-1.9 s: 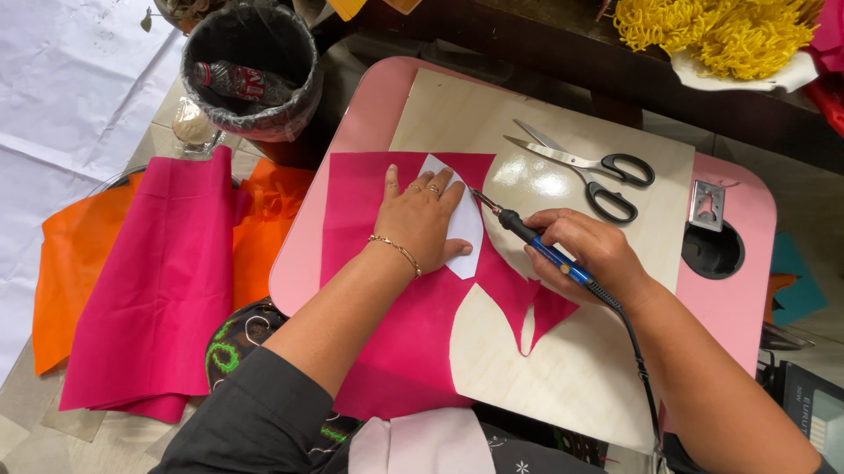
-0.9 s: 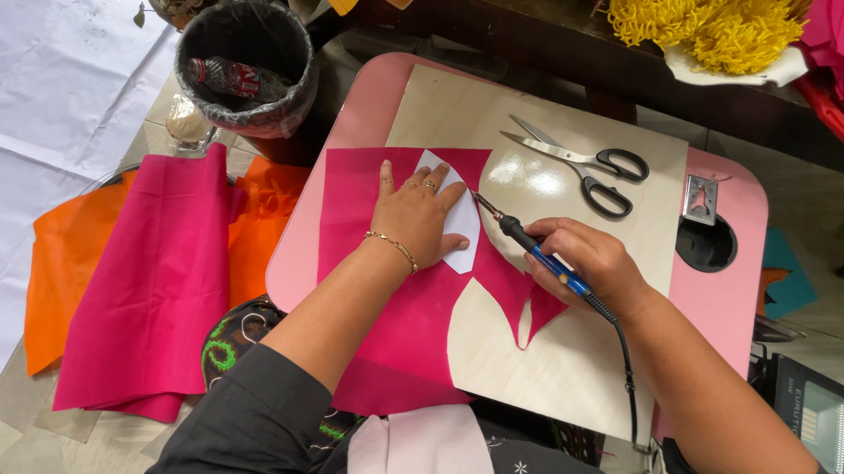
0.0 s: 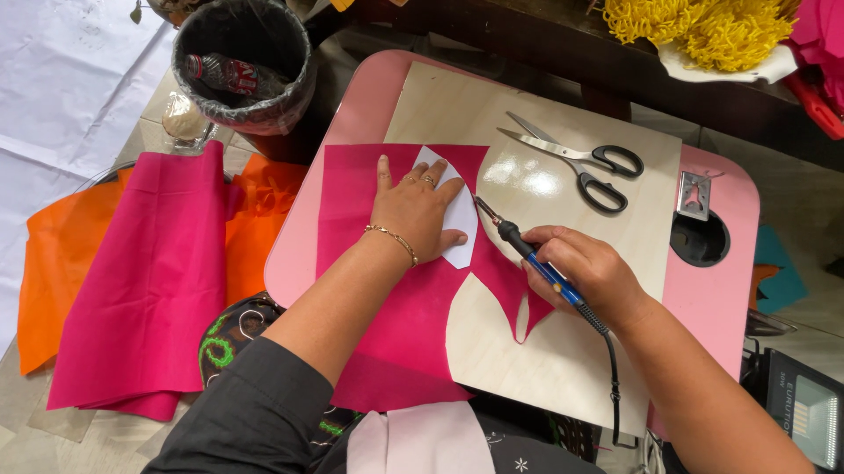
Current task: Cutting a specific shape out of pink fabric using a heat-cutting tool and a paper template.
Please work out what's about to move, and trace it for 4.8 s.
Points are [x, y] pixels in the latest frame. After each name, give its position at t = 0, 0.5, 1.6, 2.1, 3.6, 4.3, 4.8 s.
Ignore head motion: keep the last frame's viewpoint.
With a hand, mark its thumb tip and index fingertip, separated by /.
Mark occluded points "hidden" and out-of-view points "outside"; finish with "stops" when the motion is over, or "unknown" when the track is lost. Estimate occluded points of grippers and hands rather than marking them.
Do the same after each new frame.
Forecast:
blue and black soldering iron: [534, 259] [531, 266] [524, 285] [520, 292] [509, 321] stops
left hand: [465, 235]/[460, 183] [465, 236]/[458, 184] [466, 230]/[458, 186] [465, 229]/[458, 185] [463, 228]/[457, 186] [464, 232]/[464, 203] [465, 232]/[463, 205]
right hand: [524, 261]/[543, 266] [520, 269]/[537, 271] [512, 290]/[530, 293] [511, 298]/[527, 302] [502, 323]/[514, 329] [502, 314]/[512, 319] [498, 318]/[509, 323]

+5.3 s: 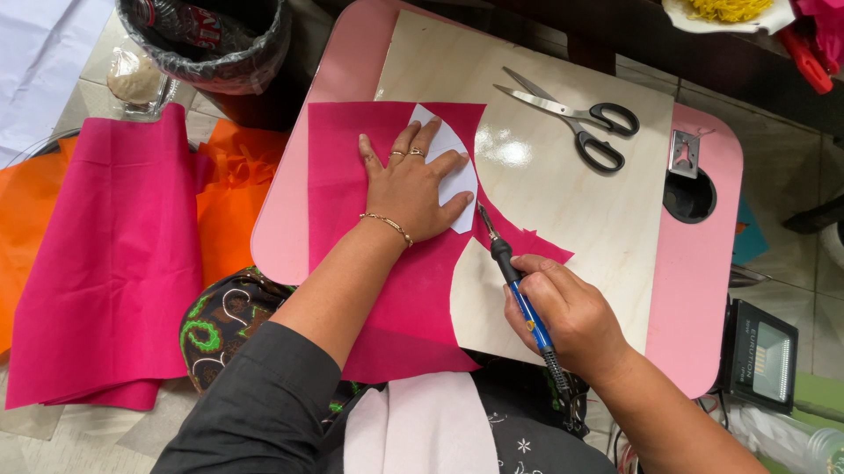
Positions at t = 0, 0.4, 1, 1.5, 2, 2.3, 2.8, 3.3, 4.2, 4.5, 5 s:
blue and black soldering iron: [517, 287] [517, 288] [516, 303] [515, 312] [514, 321] [515, 325] [629, 251] [584, 201] [571, 206] stops
left hand: [465, 196]/[461, 166] [463, 209]/[462, 167] [463, 215]/[462, 166] [465, 218]/[463, 163] [465, 218]/[462, 161] [464, 218]/[462, 161] [464, 230]/[464, 162] stops
right hand: [509, 286]/[523, 294] [509, 289]/[523, 295] [508, 299]/[524, 307] [510, 307]/[527, 318] [508, 317]/[526, 328] [508, 319]/[525, 334] [620, 257]/[619, 249] [578, 203]/[584, 203] [565, 209]/[572, 206] stops

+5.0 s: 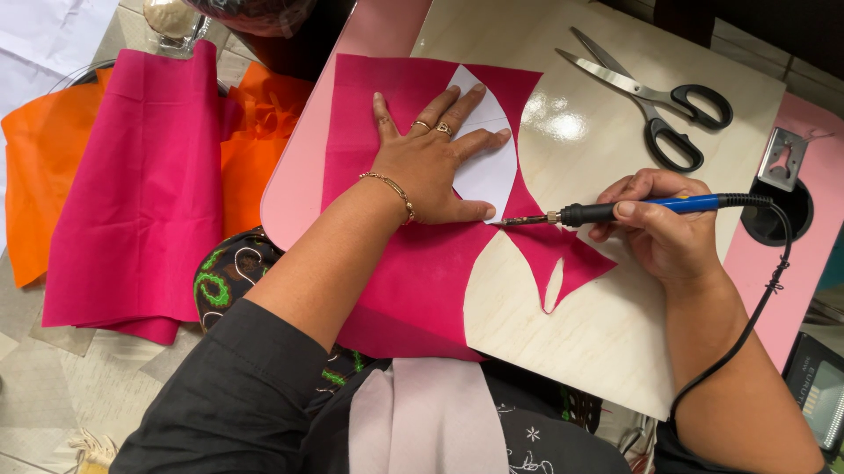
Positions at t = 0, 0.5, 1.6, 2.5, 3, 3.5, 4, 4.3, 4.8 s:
blue and black soldering iron: [626, 209] [631, 210] [651, 208] [623, 197] [578, 178] [578, 169] [597, 173] [619, 254] [576, 279]
right hand: [619, 212]/[629, 209] [625, 210]/[636, 209] [651, 212]/[657, 209] [545, 211]/[607, 189] [508, 205]/[568, 173] [511, 208]/[567, 163] [533, 206]/[589, 172] [595, 230]/[607, 231] [555, 254]/[568, 254]

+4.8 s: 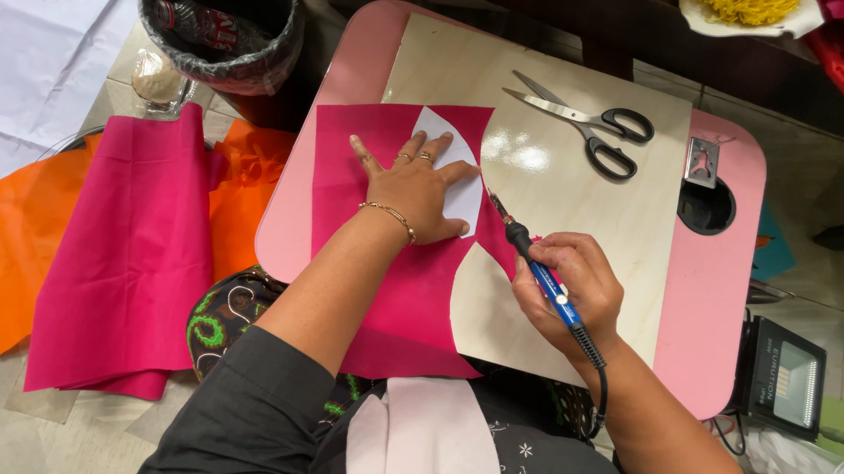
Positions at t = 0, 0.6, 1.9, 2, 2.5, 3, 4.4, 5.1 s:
blue and black soldering iron: [542, 274] [533, 272] [524, 278] [523, 280] [523, 287] [522, 295] [534, 176] [533, 178]
right hand: [522, 255]/[532, 253] [514, 255]/[524, 254] [506, 263]/[517, 261] [504, 265]/[516, 262] [505, 272]/[516, 271] [504, 280]/[514, 279] [481, 195]/[526, 165] [487, 197]/[525, 164]

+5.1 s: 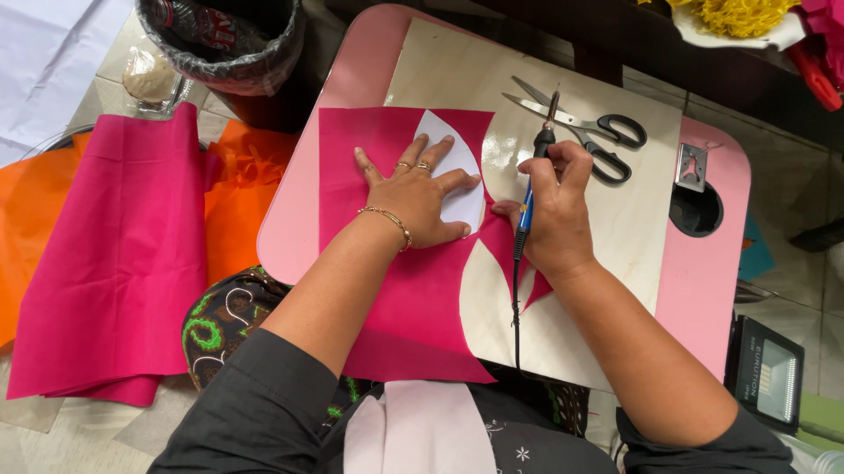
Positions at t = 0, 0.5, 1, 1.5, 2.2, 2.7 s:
blue and black soldering iron: [534, 180] [538, 189] [616, 257] [501, 313] [466, 295] [433, 266]
left hand: [466, 228]/[469, 188] [466, 228]/[469, 186] [462, 210]/[465, 175] [427, 188]/[457, 171] [424, 176]/[464, 171] [417, 167]/[455, 172]
right hand: [489, 199]/[527, 167] [484, 221]/[528, 179] [580, 234]/[602, 231] [484, 294]/[492, 290] [456, 277]/[456, 270] [428, 248]/[424, 240]

